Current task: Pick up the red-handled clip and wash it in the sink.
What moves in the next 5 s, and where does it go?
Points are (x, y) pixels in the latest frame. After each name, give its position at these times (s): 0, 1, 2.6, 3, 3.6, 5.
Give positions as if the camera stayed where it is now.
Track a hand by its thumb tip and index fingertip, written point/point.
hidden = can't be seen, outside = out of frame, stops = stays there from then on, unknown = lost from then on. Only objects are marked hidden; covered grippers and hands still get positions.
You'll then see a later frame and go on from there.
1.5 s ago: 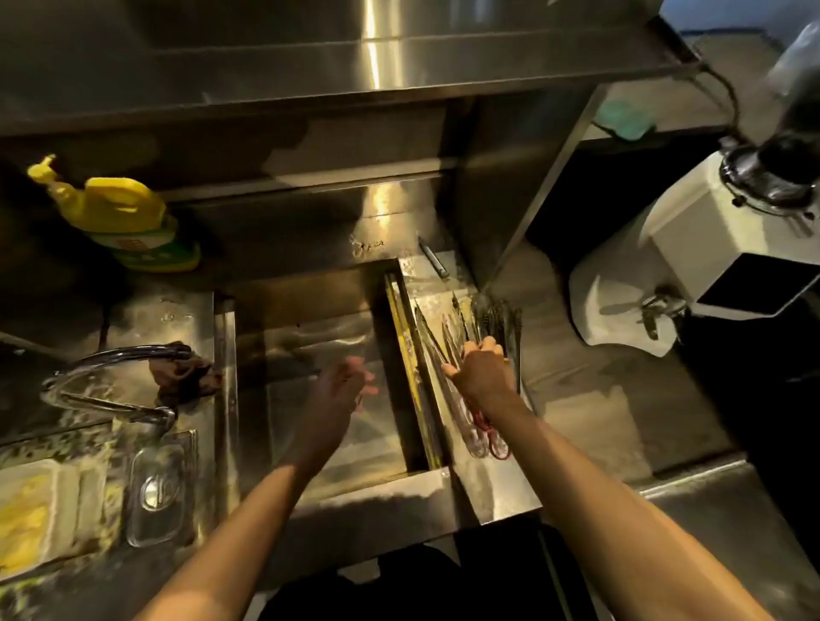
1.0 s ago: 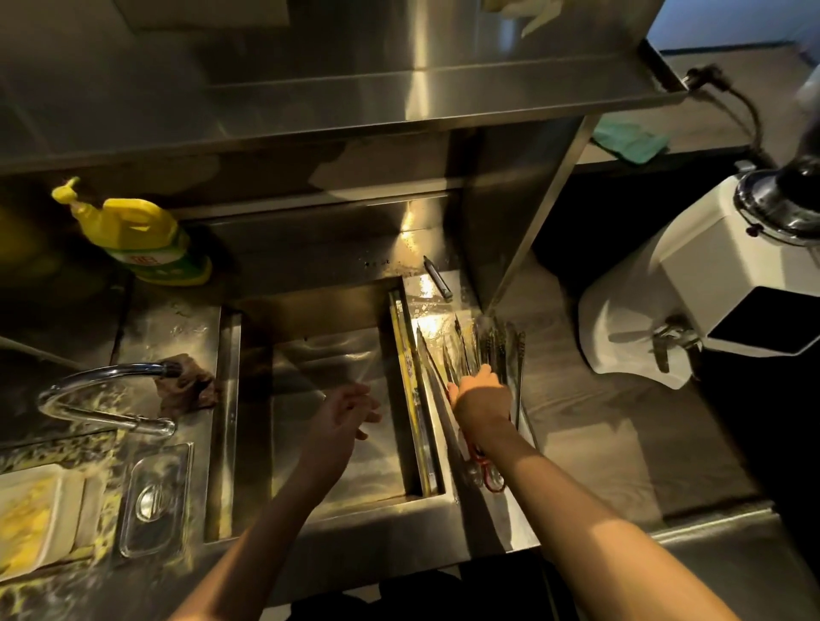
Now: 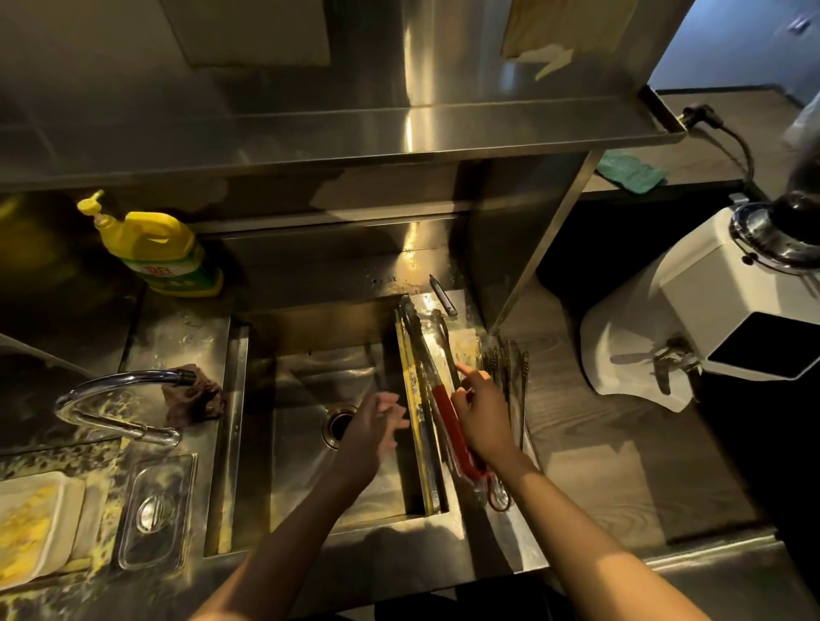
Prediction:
red-handled tongs: (443, 397) (306, 415) (294, 416) (306, 428) (322, 424) (318, 425)
brown cleaning cloth: (193, 397) (193, 397) (193, 397) (203, 409) (219, 429) (229, 433)
left hand: (394, 406)/(401, 399) (278, 429)/(287, 414) (198, 405)/(189, 379) (220, 404)/(195, 396) (208, 394)/(220, 411) (230, 420)/(216, 430)
right hand: (457, 388)/(454, 363) (296, 397)/(283, 421) (269, 401)/(280, 414) (276, 412)/(295, 433) (303, 418)/(303, 436) (301, 416)/(305, 441)

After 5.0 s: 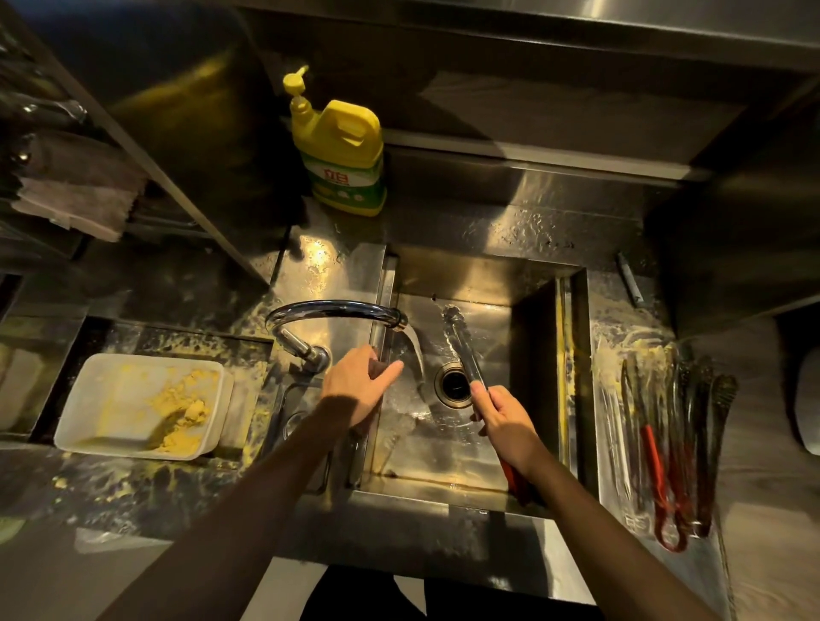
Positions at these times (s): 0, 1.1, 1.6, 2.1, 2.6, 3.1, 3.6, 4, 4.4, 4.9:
red-handled tongs: (480, 394) (468, 390) (447, 381) (457, 383) (452, 382) (454, 375) (444, 383) (446, 375) (446, 378) (452, 373)
brown cleaning cloth: (378, 371) (384, 364) (397, 353) (406, 363) (413, 354) (393, 357) (407, 348) (417, 347) (421, 351) (409, 367)
left hand: (395, 364)/(377, 369) (369, 351)/(382, 352) (369, 323)/(398, 328) (427, 329)/(412, 342) (411, 312)/(411, 333) (396, 315)/(394, 327) (372, 329)/(391, 334) (419, 338)/(417, 338) (415, 318)/(415, 325) (398, 353)/(407, 343)
right hand: (476, 384)/(470, 409) (468, 393)/(473, 416) (437, 384)/(462, 425) (445, 384)/(467, 410) (433, 385)/(461, 419) (451, 383)/(481, 407) (446, 396)/(469, 436) (442, 382)/(461, 428) (440, 384)/(459, 423) (445, 378)/(465, 411)

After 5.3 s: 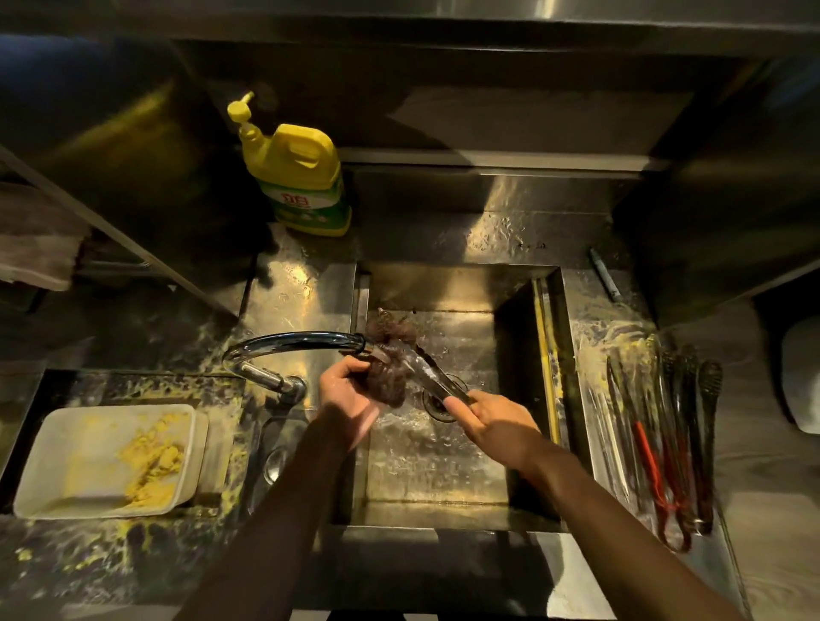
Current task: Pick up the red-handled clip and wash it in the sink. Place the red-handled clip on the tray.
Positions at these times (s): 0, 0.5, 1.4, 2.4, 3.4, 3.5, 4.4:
red-handled tongs: (446, 389) (430, 393) (431, 397) (477, 383) (565, 369) (578, 365) hidden
brown cleaning cloth: (388, 359) (397, 365) (396, 383) (382, 381) (457, 379) (460, 374) outside
left hand: (370, 364)/(378, 356) (387, 343)/(383, 345) (370, 366)/(381, 363) (395, 375)/(386, 373) (495, 379)/(464, 351) (493, 372)/(464, 345) outside
right hand: (446, 397)/(468, 436) (418, 399)/(445, 434) (425, 401)/(445, 436) (462, 384)/(490, 411) (532, 375)/(535, 385) (542, 368)/(540, 378) outside

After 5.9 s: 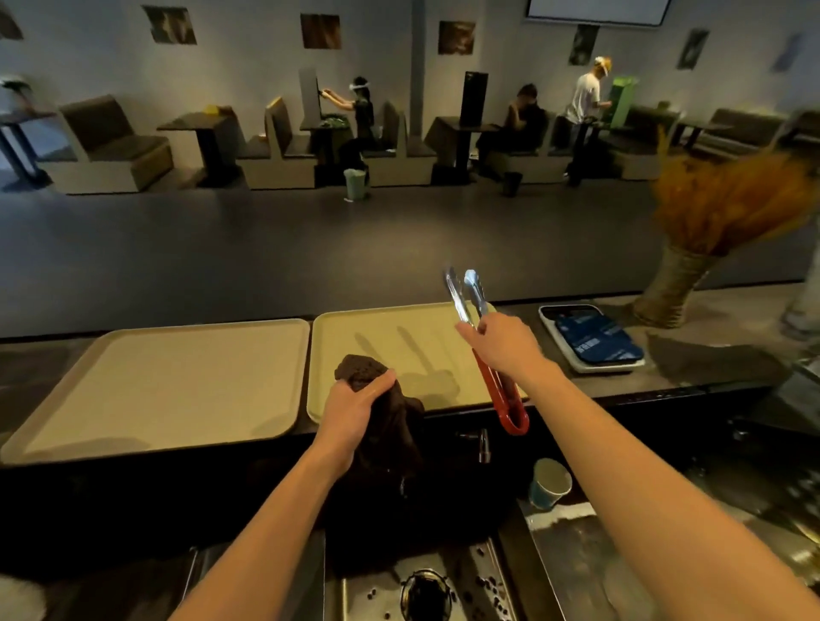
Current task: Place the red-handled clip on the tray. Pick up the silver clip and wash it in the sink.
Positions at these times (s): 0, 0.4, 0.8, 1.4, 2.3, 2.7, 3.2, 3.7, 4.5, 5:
red-handled tongs: (488, 352) (482, 345) (477, 349) (466, 371) hidden hidden hidden hidden hidden hidden
brown cleaning cloth: (382, 416) (382, 412) (374, 414) (183, 578) hidden hidden hidden hidden hidden hidden
left hand: (396, 370)/(393, 375) (397, 369)/(394, 378) (382, 373)/(379, 377) (175, 530)/(175, 528) unknown
right hand: (459, 319)/(485, 345) (454, 325)/(481, 330) (448, 308)/(478, 315) (237, 464)/(257, 491) outside outside outside outside outside outside

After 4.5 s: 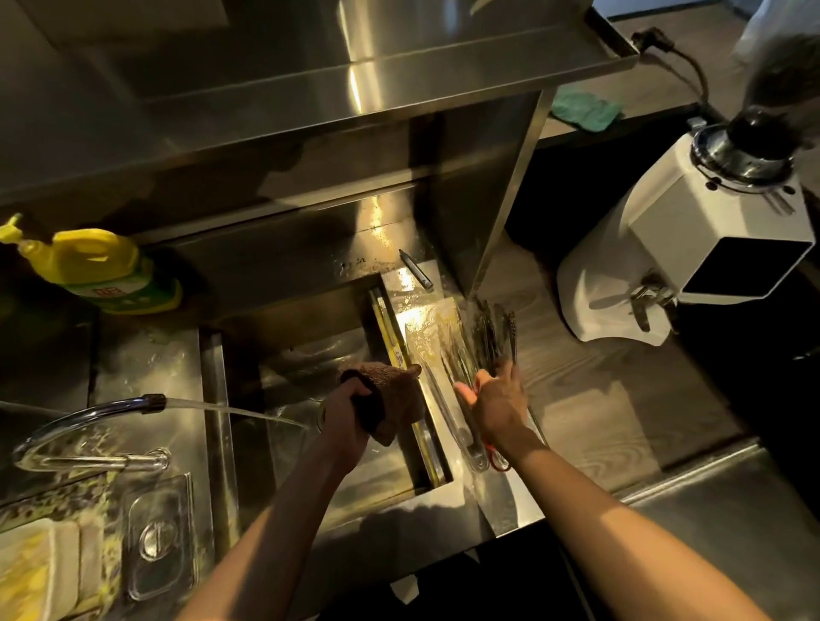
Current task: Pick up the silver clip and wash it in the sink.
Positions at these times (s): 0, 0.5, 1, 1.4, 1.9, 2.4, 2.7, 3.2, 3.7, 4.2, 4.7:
silver perforated tongs: (491, 359) (502, 363) (391, 386) (308, 429) (293, 429) (278, 424) (305, 412) (286, 437) (272, 432) (273, 419) (302, 423)
brown cleaning cloth: (386, 398) (398, 394) (319, 402) (234, 430) (218, 431) (209, 424) (209, 429) (234, 414) (238, 412) (243, 402) (222, 419)
left hand: (369, 388)/(381, 378) (378, 372)/(399, 372) (298, 394)/(313, 376) (206, 410)/(234, 406) (220, 400)/(212, 409) (205, 400)/(208, 410) (194, 403)/(208, 406) (199, 402)/(233, 402) (209, 391)/(229, 392) (228, 427)/(228, 420) (200, 407)/(224, 398)
right hand: (459, 379)/(482, 383) (492, 388)/(496, 366) (394, 391)/(410, 425) (303, 441)/(320, 460) (285, 443)/(317, 445) (266, 438)/(303, 443) (298, 427)/(334, 436) (271, 450)/(306, 472) (257, 441)/(293, 460) (257, 426)/(300, 441) (280, 437)/(310, 450)

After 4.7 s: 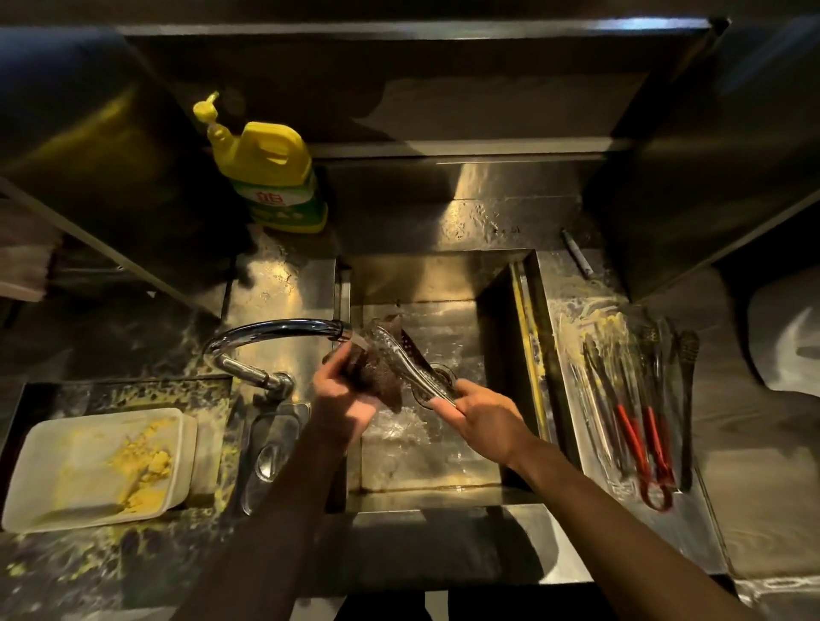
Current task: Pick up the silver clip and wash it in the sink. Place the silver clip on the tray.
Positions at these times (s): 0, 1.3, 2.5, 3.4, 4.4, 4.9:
silver perforated tongs: (438, 389) (439, 389) (605, 354) outside hidden hidden
brown cleaning cloth: (375, 364) (367, 368) (487, 344) outside hidden hidden
left hand: (358, 346)/(380, 342) (388, 350)/(379, 361) (510, 319)/(487, 315) outside unknown
right hand: (432, 401)/(447, 421) (442, 407)/(483, 420) (594, 356)/(579, 374) outside unknown

